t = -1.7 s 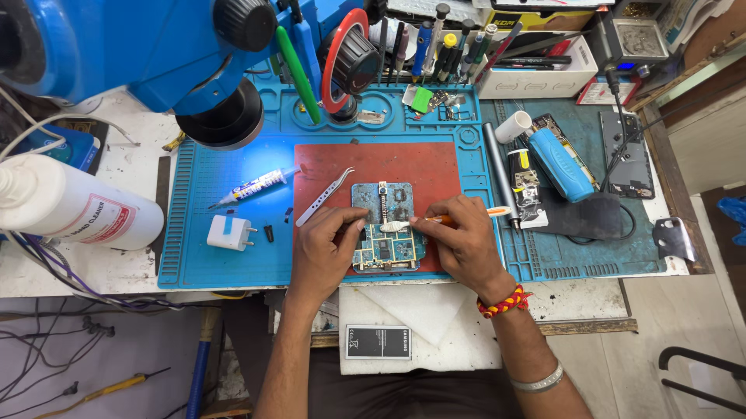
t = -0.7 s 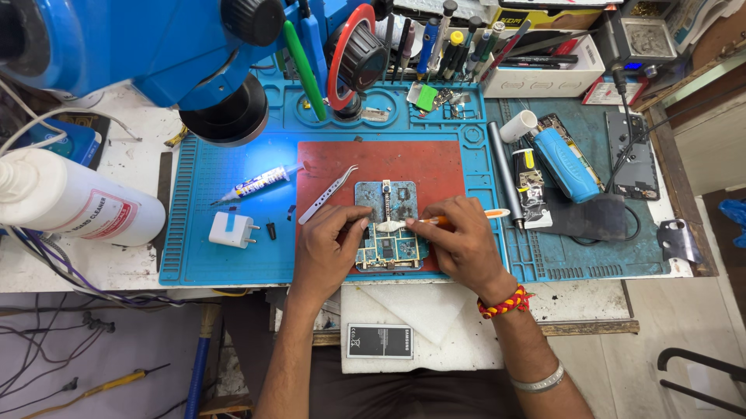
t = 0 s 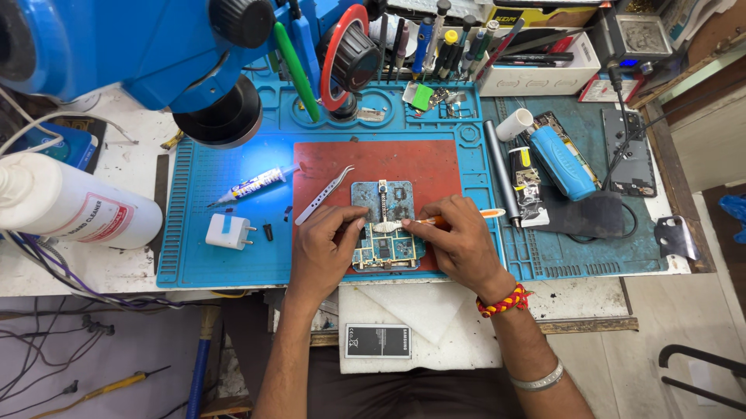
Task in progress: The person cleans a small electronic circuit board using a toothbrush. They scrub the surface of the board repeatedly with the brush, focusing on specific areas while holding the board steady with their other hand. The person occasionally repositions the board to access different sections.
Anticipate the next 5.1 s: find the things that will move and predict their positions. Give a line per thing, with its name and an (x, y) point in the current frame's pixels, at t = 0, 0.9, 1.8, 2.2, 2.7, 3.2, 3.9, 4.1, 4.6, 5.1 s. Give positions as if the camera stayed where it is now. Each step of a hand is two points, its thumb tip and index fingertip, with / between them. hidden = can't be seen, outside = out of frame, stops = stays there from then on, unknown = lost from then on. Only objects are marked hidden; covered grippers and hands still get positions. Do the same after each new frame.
left hand: (361, 221)/(364, 211) (362, 222)/(364, 211) (363, 222)/(365, 211) (362, 221)/(364, 211) (362, 221)/(364, 211) (363, 221)/(366, 211) (360, 219)/(357, 206) (402, 297)/(383, 242) (472, 407)/(465, 352) (478, 396)/(471, 354)

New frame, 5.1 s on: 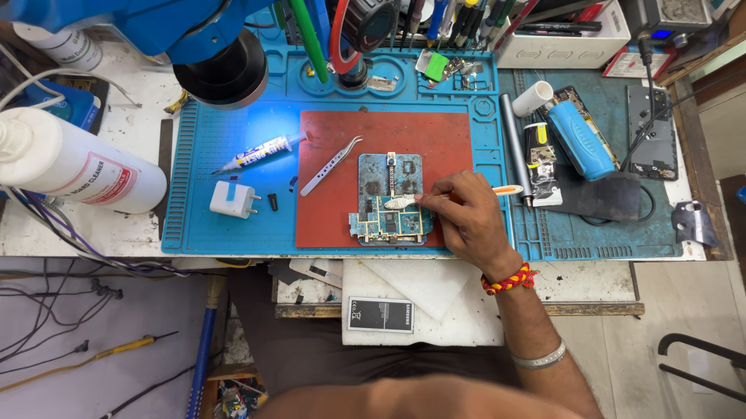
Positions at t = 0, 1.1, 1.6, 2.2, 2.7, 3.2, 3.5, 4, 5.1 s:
left hand: (489, 366)/(485, 324) (384, 187)/(378, 187) (376, 186)/(378, 177) (371, 184)/(377, 175) (376, 184)/(379, 175) stops

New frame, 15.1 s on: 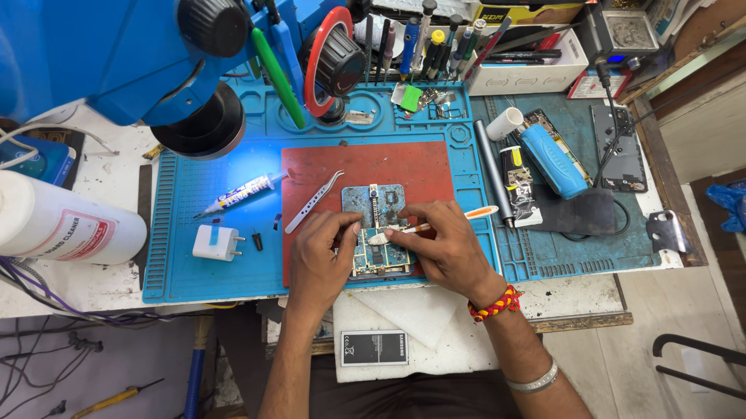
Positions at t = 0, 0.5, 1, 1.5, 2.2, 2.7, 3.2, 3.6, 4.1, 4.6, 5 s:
right hand: (415, 240)/(387, 235) (418, 240)/(391, 231) (416, 239)/(386, 234) (417, 240)/(393, 231) (415, 239)/(395, 230) (413, 242)/(396, 233) (418, 239)/(400, 228) (417, 244)/(397, 235) (414, 246)/(394, 237) (417, 253)/(394, 243) (419, 256)/(394, 246)

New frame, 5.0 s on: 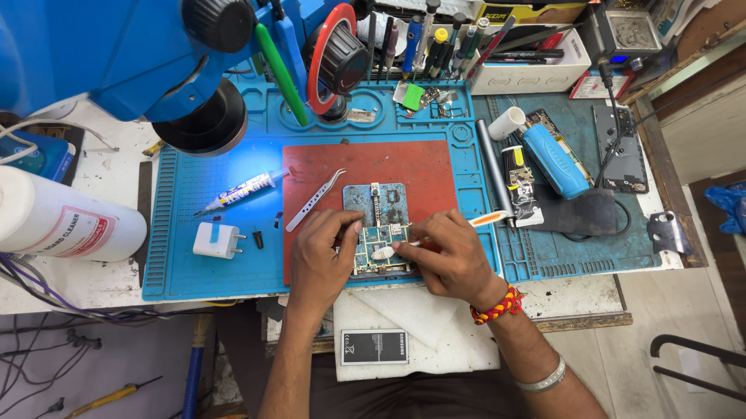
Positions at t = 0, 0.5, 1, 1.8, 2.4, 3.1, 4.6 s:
white and orange toothbrush: (438, 234) (441, 227) (437, 234) (436, 232) (430, 223) stops
right hand: (419, 255)/(394, 246) (421, 241)/(399, 229) (415, 252)/(393, 243) (410, 251)/(390, 242) (410, 244)/(386, 239) (404, 247)/(382, 245) (409, 243)/(388, 239)

